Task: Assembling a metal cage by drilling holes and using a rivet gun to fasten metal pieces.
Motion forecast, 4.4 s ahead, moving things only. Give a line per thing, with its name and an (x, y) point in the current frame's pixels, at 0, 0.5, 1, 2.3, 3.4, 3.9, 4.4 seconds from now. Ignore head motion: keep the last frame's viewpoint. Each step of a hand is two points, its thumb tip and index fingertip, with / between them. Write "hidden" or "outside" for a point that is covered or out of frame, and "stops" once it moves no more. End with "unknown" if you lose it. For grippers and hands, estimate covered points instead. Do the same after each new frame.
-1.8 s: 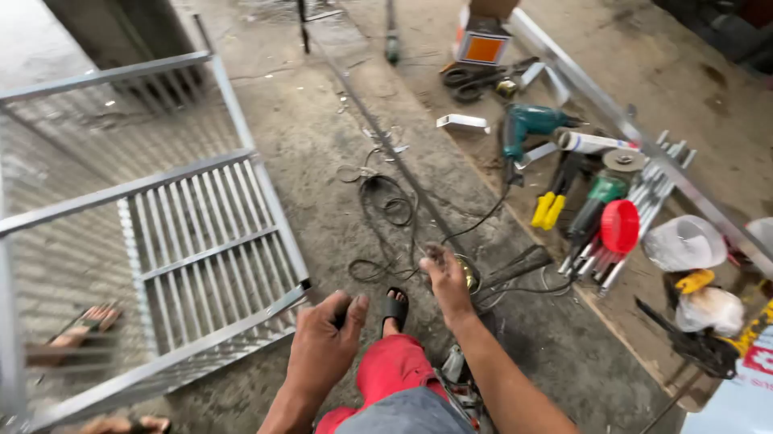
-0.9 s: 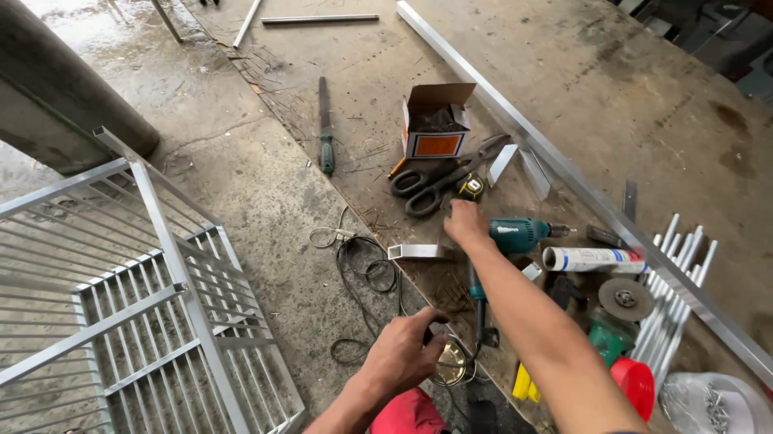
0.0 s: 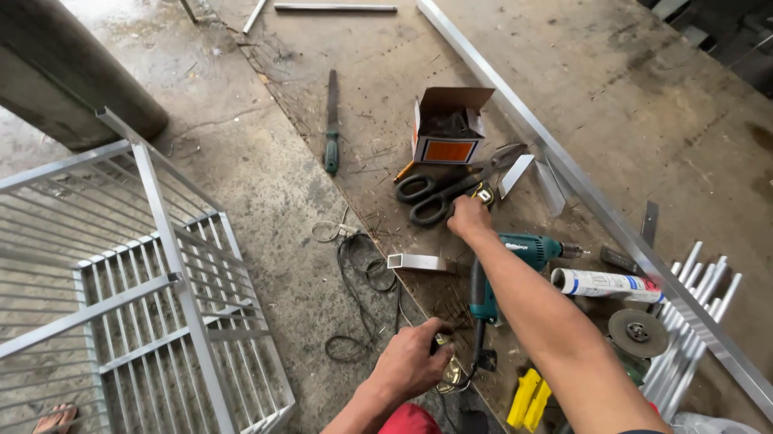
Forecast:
rivet gun with yellow handles: (539, 374) (539, 374) (543, 370) outside outside outside outside
left hand: (451, 347)/(449, 329) (481, 364)/(477, 348) (549, 373)/(555, 313) outside outside outside outside
right hand: (456, 219)/(457, 208) (451, 221)/(456, 209) (728, 338)/(720, 325) outside outside outside outside

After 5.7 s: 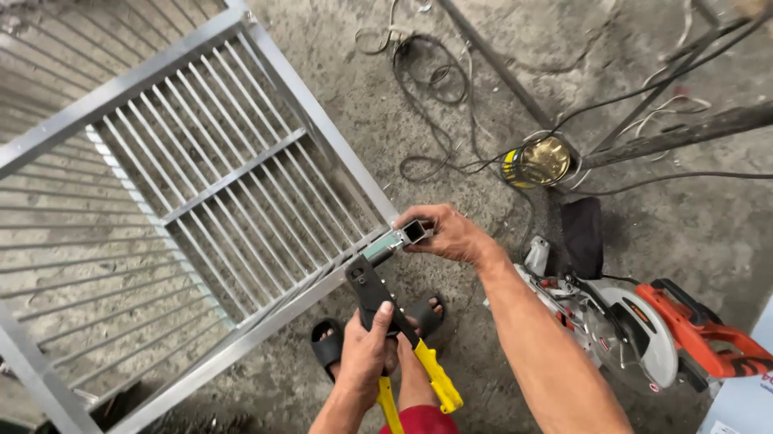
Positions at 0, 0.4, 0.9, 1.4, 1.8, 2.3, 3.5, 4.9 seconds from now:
rivet gun with yellow handles: (393, 338) (412, 339) (417, 340) (421, 342) (423, 339) (422, 335) (633, 142) outside
left hand: (385, 303)/(392, 316) (397, 311)/(403, 320) (404, 308)/(410, 316) (414, 310)/(421, 320) (408, 305)/(426, 319) (408, 302)/(421, 314) (664, 121)/(631, 124) outside
right hand: (404, 254)/(396, 231) (406, 256)/(397, 239) (406, 257)/(396, 241) (408, 260)/(397, 242) (405, 264)/(395, 245) (396, 260)/(396, 242) outside/(772, 48) outside

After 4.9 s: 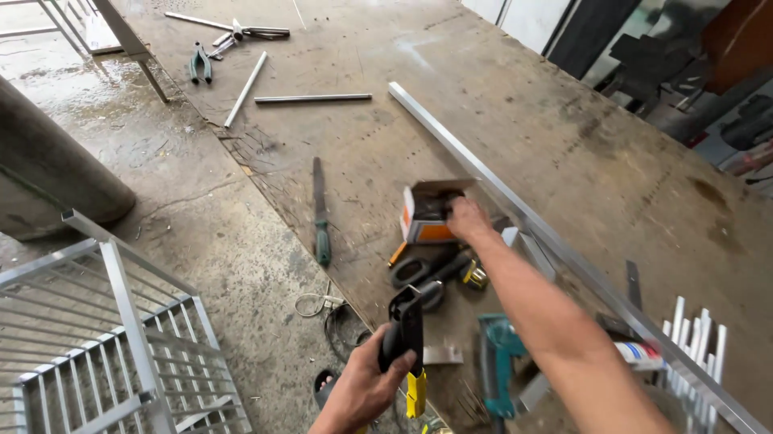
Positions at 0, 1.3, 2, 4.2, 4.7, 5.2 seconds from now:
rivet gun with yellow handles: (408, 359) (421, 250) (356, 299) outside outside outside
orange and white cardboard box: (432, 215) (417, 186) (423, 210) hidden hidden (408, 199)
left hand: (413, 354)/(408, 338) (423, 247)/(428, 233) (359, 282)/(361, 260) outside outside outside/(264, 428)
right hand: (445, 207)/(450, 200) (430, 208)/(429, 193) (446, 206)/(449, 197) unknown

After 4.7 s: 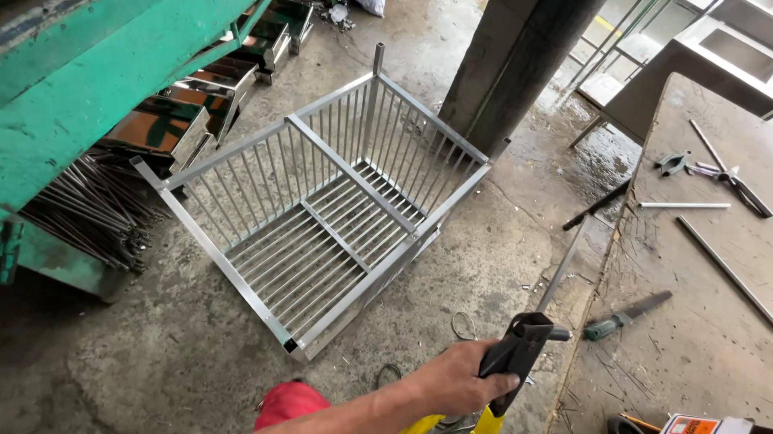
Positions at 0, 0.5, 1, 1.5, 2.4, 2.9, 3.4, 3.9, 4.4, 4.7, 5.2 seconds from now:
rivet gun with yellow handles: (501, 383) (524, 382) outside outside outside outside outside (337, 411) (64, 359) (83, 332) (168, 269)
small silver blind rivet: hidden hidden hidden hidden hidden hidden outside (480, 323) (172, 232) (161, 211) hidden
left hand: (513, 383)/(511, 366) (549, 374)/(544, 366) outside outside outside outside outside (337, 355)/(358, 377) (47, 303)/(113, 317) (67, 284)/(120, 296) (161, 225)/(186, 253)

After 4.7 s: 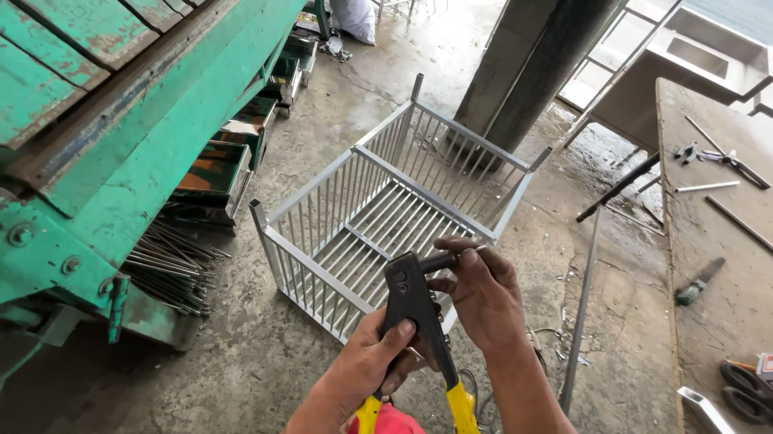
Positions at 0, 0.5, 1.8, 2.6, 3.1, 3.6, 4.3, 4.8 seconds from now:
rivet gun with yellow handles: (423, 356) (399, 301) (387, 387) (390, 397) (400, 386) (388, 402) (385, 387) (388, 401)
left hand: (407, 319)/(423, 324) (390, 265)/(401, 286) (404, 356)/(397, 365) (408, 372)/(399, 370) (418, 348)/(413, 368) (407, 370)/(398, 393) (397, 363)/(388, 372) (409, 371)/(404, 387)
right hand: (480, 257)/(468, 249) (417, 328)/(411, 314) (422, 362)/(430, 348) (418, 363)/(426, 353) (416, 362)/(425, 354) (411, 365)/(423, 355) (400, 416)/(380, 422) (401, 415)/(378, 418)

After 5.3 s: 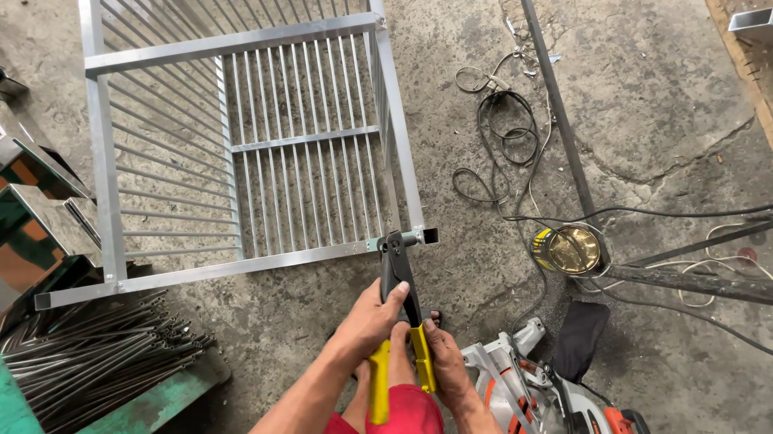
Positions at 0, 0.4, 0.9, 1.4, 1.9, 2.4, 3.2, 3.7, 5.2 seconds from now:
rivet gun with yellow handles: (402, 317) (409, 318) (411, 319) (414, 316) (413, 313) (421, 319) (412, 315) (422, 318) (415, 327)
left hand: (405, 287)/(404, 291) (410, 278)/(417, 303) (412, 278)/(420, 299) (416, 276)/(419, 302) (414, 294)/(417, 300) (426, 276)/(428, 293) (414, 281)/(418, 296) (425, 272)/(433, 298) (429, 286)/(429, 310)
right hand: (431, 322)/(409, 333) (431, 320)/(409, 334) (405, 248)/(422, 216) (410, 240)/(420, 229) (408, 238)/(420, 230) (406, 242)/(420, 229) (410, 238)/(423, 231) (409, 242)/(424, 230) (400, 254)/(419, 237)

